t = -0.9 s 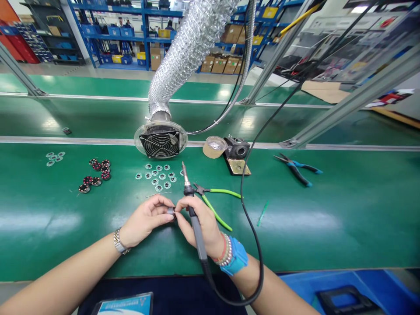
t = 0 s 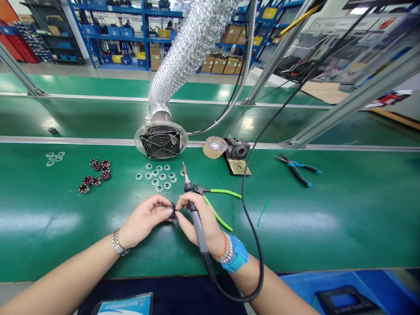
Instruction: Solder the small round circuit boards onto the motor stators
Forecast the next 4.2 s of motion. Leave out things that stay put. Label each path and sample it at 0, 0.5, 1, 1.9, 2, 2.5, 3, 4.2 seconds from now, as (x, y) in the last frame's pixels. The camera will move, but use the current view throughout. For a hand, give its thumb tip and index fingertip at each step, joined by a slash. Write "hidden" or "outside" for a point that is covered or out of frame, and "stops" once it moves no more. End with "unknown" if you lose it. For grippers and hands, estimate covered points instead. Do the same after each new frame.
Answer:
grey and black soldering iron: (196, 215) (209, 208) (210, 201) (194, 209) (193, 209) (192, 212) (191, 211) (201, 205)
left hand: (172, 211)/(172, 206) (170, 206)/(171, 209) (172, 209)/(173, 214) (169, 208)/(167, 200) (171, 210)/(167, 202) (172, 214)/(165, 206) (170, 213)/(164, 205) (161, 191)/(164, 188)
right hand: (181, 212)/(179, 202) (192, 205)/(193, 193) (184, 201)/(192, 186) (172, 214)/(180, 195) (170, 216)/(177, 197) (169, 216)/(176, 198) (170, 215)/(177, 197) (185, 200)/(188, 192)

